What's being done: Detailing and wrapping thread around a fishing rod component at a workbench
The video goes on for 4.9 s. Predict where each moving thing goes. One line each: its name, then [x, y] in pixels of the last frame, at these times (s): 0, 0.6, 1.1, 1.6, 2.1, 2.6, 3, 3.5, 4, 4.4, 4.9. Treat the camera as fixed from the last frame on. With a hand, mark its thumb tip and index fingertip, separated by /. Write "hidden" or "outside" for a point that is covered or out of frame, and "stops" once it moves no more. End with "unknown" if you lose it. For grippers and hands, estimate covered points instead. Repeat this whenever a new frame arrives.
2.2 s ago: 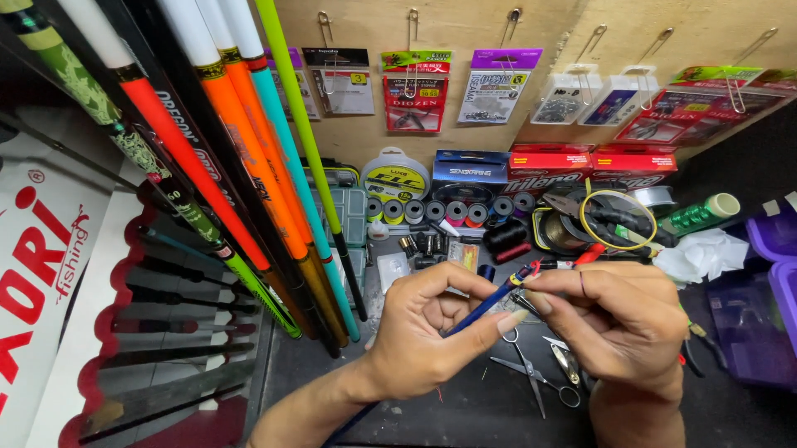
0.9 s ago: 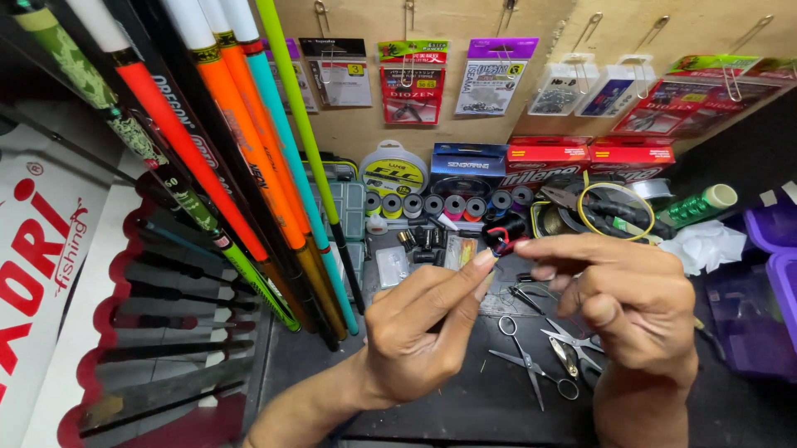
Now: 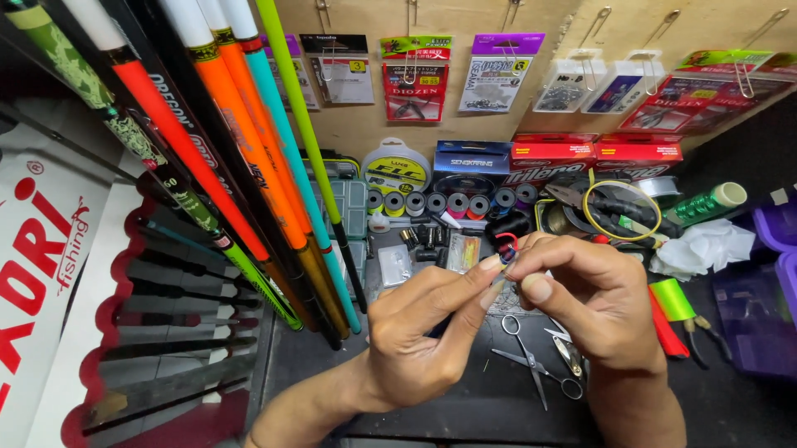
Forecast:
blue fishing rod tip section: [442, 325] [441, 317] [443, 315] [458, 318] [457, 301] [465, 297] [462, 303] [463, 300] [456, 303] [458, 302] [462, 308]
thin dark wrapping thread: [513, 269] [501, 287] [513, 241] [539, 242] stops
left hand: [490, 290]/[493, 266] [483, 275]/[486, 250] [484, 275]/[487, 250] [496, 280]/[506, 257] [495, 290]/[494, 258] [503, 298]/[478, 279] [489, 293]/[487, 284] [498, 290]/[484, 249] [498, 285]/[494, 254] [487, 283]/[487, 244] [499, 290]/[487, 248]
right hand: [528, 285]/[513, 277] [521, 309]/[495, 308] [519, 246]/[509, 239] [549, 252]/[544, 255] [565, 277]/[549, 204] [564, 272]/[547, 199] [564, 272]/[548, 194] [560, 270]/[546, 196] [558, 269]/[545, 196] [560, 265]/[549, 193] [554, 268]/[544, 196]

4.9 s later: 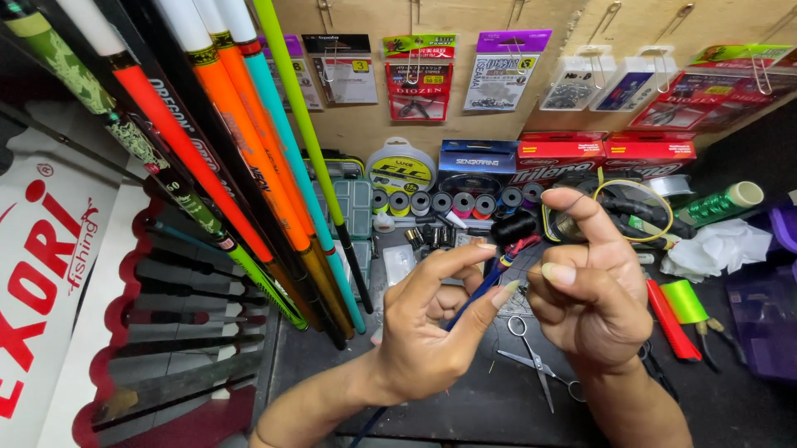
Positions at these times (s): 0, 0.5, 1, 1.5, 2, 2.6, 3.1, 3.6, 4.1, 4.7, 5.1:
blue fishing rod tip section: [463, 311] [455, 321] [447, 323] [445, 319] [442, 323] [446, 320] [446, 321] [440, 321] [450, 309] [461, 304] [463, 305]
thin dark wrapping thread: [538, 243] [540, 244] [524, 244] [552, 262] [515, 274] [551, 265] [534, 258] [518, 273] [522, 261] [526, 259] [532, 262]
left hand: [502, 293]/[489, 250] [501, 289]/[496, 262] [491, 281]/[492, 258] [486, 277]/[488, 254] [490, 285]/[489, 259] [489, 284]/[490, 261] [492, 286]/[492, 264] [488, 284]/[490, 260] [492, 286]/[492, 253] [503, 296]/[485, 280] [503, 294]/[498, 286]
right hand: [558, 271]/[548, 197] [557, 269]/[547, 196] [590, 251]/[537, 228] [658, 240]/[633, 273] [519, 297]/[495, 296] [758, 353]/[664, 380] [568, 280]/[558, 244] [547, 296]/[533, 272] [536, 272]/[532, 257] stops

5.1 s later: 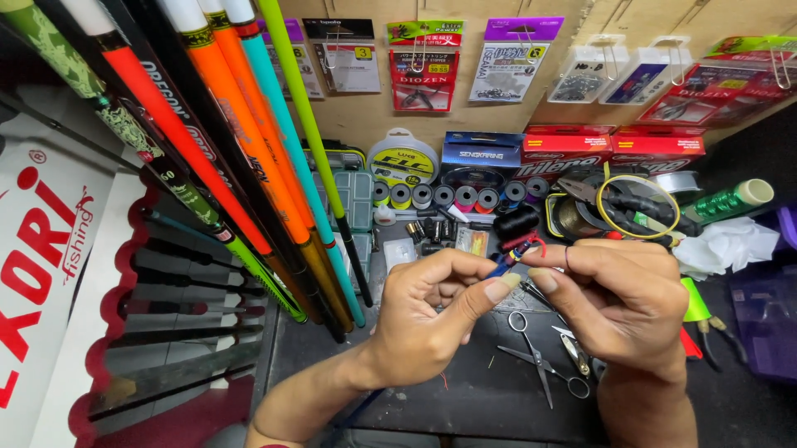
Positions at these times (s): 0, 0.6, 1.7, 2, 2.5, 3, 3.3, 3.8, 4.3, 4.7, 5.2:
blue fishing rod tip section: [464, 300] [469, 301] [453, 318] [448, 323] [449, 323] [446, 321] [452, 328] [467, 360] [476, 351] [473, 335] [489, 336]
thin dark wrapping thread: [536, 256] [539, 259] [536, 270] [533, 248] [521, 263] [527, 264] [511, 282] [555, 261] [572, 271] [566, 250] [579, 254]
left hand: [505, 289]/[500, 281] [513, 288]/[507, 276] [502, 278]/[505, 254] [500, 279]/[501, 256] [499, 283]/[499, 261] [497, 278]/[500, 254] [494, 285]/[500, 263] [523, 307]/[531, 279] [533, 296]/[543, 271] [534, 289]/[537, 258] [537, 284]/[550, 260]
right hand: [535, 270]/[535, 256] [534, 270]/[533, 257] [587, 291]/[549, 285] [562, 247]/[531, 221] [528, 269]/[520, 270] [561, 264]/[551, 272] [517, 310]/[493, 335] [573, 256]/[534, 238] [617, 268]/[570, 234] [588, 258]/[581, 252] [603, 263]/[606, 261]

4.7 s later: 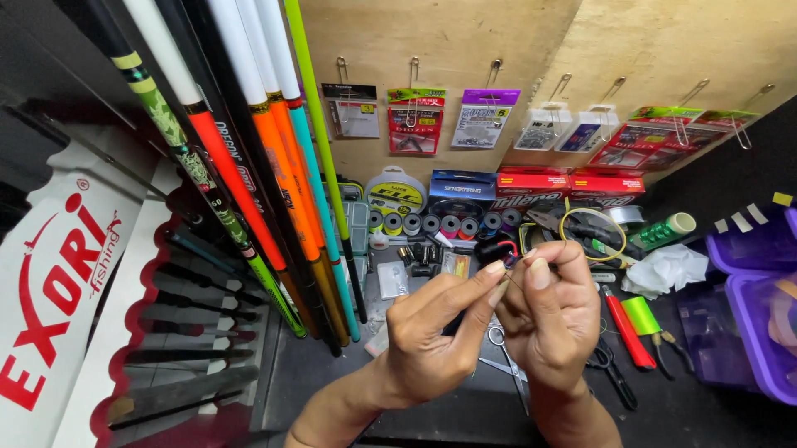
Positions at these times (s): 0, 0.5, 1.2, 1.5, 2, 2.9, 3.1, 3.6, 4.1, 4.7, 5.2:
blue fishing rod tip section: [452, 326] [464, 329] [448, 303] [454, 294] [458, 291] [459, 281] [460, 285] [454, 295] [462, 300] [433, 347] [419, 396]
thin dark wrapping thread: [521, 265] [530, 268] [528, 252] [526, 250] [525, 248] [523, 245] [526, 243] [525, 242] [515, 256] hidden hidden
left hand: [496, 292]/[495, 267] [500, 290]/[507, 270] [489, 292]/[485, 265] [474, 276]/[490, 247] [489, 281]/[483, 281] [492, 266]/[479, 251] [495, 270]/[480, 244] [490, 265]/[493, 245] [496, 270]/[500, 252] [454, 325]/[454, 306] [440, 376]/[438, 354]
right hand: [536, 270]/[532, 267] [547, 274]/[549, 273] [557, 285]/[552, 208] [553, 275]/[548, 200] [546, 268]/[538, 199] [539, 270]/[533, 212] [544, 265]/[540, 205] [541, 261]/[536, 203] [521, 252]/[513, 261] [558, 354]/[554, 348] outside

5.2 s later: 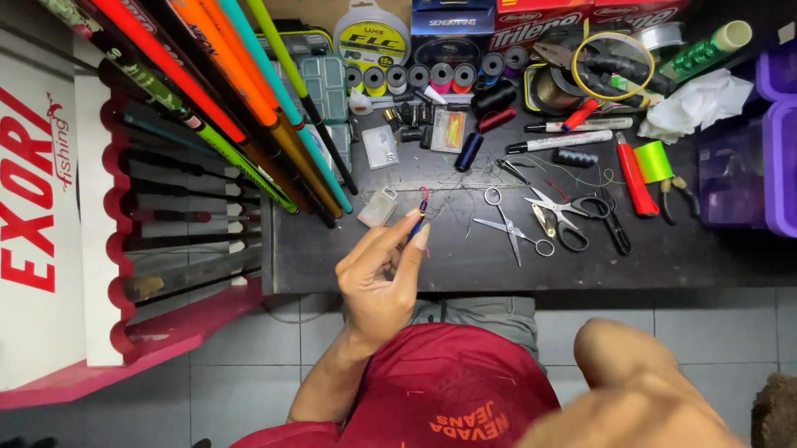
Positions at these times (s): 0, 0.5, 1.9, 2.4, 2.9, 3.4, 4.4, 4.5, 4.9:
blue fishing rod tip section: [398, 254] [395, 266] [398, 235] [394, 228] [413, 240] [412, 253] [424, 284] stops
metal nail clipper: [544, 220] [544, 220] [544, 220] [544, 220] [546, 228] [540, 232] [507, 237] [510, 236] [517, 231]
left hand: [421, 233]/[416, 212] [419, 244]/[412, 222] [422, 218]/[415, 198] [416, 214]/[407, 191] [436, 226]/[431, 204] [436, 236]/[434, 212] [455, 249]/[452, 226] [458, 249]/[456, 226] [461, 251]/[459, 228]
right hand: outside/[505, 439] outside/[547, 384] outside/[700, 291] [570, 209]/[566, 192] [536, 224]/[546, 220] [530, 223]/[532, 232] [519, 259]/[544, 232] [520, 255]/[544, 229] [528, 257]/[555, 227]

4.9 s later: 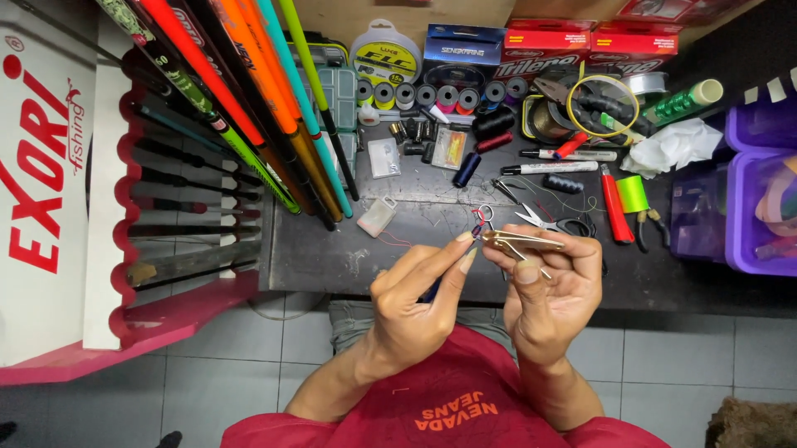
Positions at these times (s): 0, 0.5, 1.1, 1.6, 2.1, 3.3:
blue fishing rod tip section: [435, 287] [438, 289] [438, 294] [438, 295] [377, 267] [350, 261]
metal nail clipper: [521, 244] [523, 252] [522, 249] [523, 252] [550, 236] [510, 256]
left hand: [465, 257]/[467, 237] [467, 256]/[473, 237] [470, 262]/[478, 242] [469, 260]/[475, 241] [400, 248]/[398, 230] [366, 245]/[355, 223]
right hand: [524, 268]/[549, 242] [537, 269]/[554, 242] [535, 272]/[554, 243] [537, 268]/[550, 246] [542, 235]/[551, 239] [367, 241]/[374, 229]

